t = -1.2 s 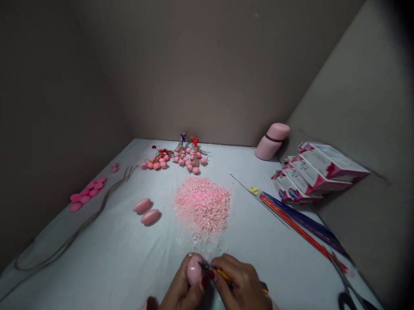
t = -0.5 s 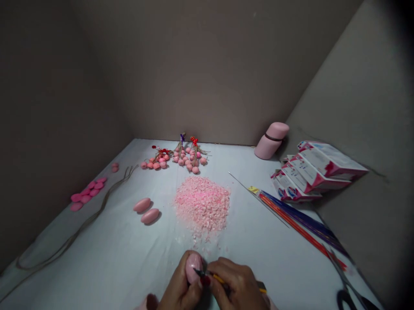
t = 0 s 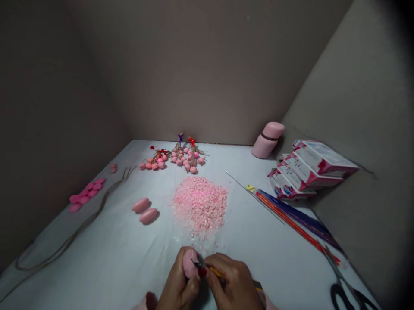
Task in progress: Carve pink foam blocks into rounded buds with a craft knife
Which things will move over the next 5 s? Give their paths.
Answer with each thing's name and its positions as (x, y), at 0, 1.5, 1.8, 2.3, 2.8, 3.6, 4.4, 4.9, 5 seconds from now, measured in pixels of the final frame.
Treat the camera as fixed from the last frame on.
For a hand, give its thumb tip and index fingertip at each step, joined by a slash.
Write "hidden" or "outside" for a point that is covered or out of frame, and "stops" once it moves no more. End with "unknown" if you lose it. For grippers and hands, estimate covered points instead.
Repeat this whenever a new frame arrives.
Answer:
yellow craft knife: (222, 276) (223, 275) (225, 277) (225, 276) (225, 275) (223, 276) (222, 276) (229, 268) (227, 271)

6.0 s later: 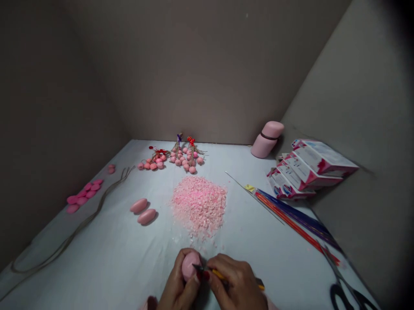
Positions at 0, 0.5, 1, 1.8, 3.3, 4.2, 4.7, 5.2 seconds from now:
yellow craft knife: (224, 276) (232, 267) (224, 277) (224, 275) (224, 272) (226, 271) (224, 275) (224, 277)
left hand: (199, 266)/(202, 270) (199, 267)/(201, 272) (196, 262)/(203, 270) (201, 261)/(202, 267) (199, 263)/(202, 268) (194, 264)/(197, 262) (195, 264)/(199, 268) unknown
right hand: (207, 272)/(205, 279) (215, 257)/(212, 267) (205, 274)/(204, 281) (207, 270)/(207, 279) (209, 261)/(206, 271) (210, 261)/(207, 270) (207, 270)/(204, 277) (206, 276)/(204, 282)

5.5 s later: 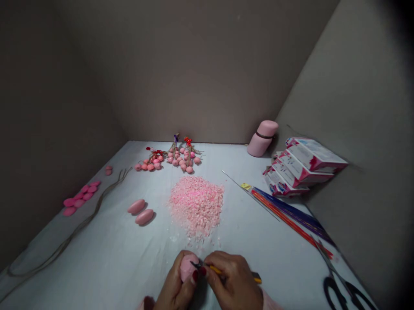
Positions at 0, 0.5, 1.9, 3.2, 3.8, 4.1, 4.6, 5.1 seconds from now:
rounded pink foam piece: (189, 266) (193, 263) hidden (186, 267) (188, 259) (185, 258) (187, 254) (188, 261)
yellow craft knife: (222, 272) (227, 264) (224, 271) (220, 272) (225, 268) (223, 270) (224, 270) (221, 274)
left hand: (197, 267)/(199, 273) (199, 267)/(202, 261) unknown
right hand: (204, 269)/(203, 277) (210, 254)/(209, 266) (207, 263)/(205, 272) (205, 264)/(203, 273) (208, 262)/(205, 269) (206, 264)/(203, 273) (207, 265)/(204, 273) (204, 270)/(201, 275)

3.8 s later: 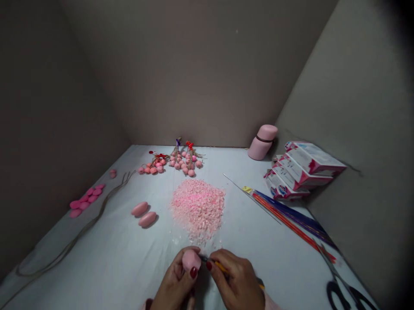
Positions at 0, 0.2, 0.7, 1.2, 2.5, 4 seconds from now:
left hand: (195, 263)/(198, 255) (194, 261)/(195, 266) (189, 258)/(196, 248) (197, 266)/(200, 272) unknown
right hand: (210, 263)/(207, 271) (208, 266)/(205, 275) (209, 267)/(206, 275) (206, 271)/(203, 277) (207, 272)/(205, 281) (210, 264)/(209, 274)

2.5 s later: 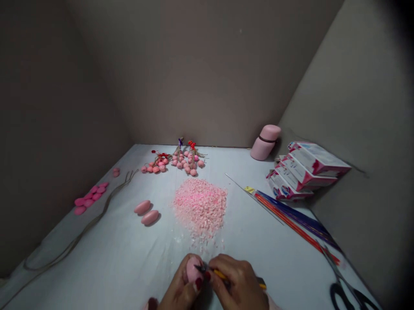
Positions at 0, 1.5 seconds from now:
right hand: (209, 271)/(207, 280) (212, 262)/(210, 272)

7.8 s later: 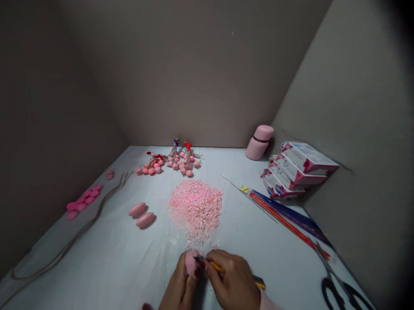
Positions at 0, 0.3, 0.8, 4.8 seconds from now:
right hand: (206, 262)/(205, 272) (207, 255)/(206, 265) (202, 272)/(201, 277) (212, 277)/(211, 282)

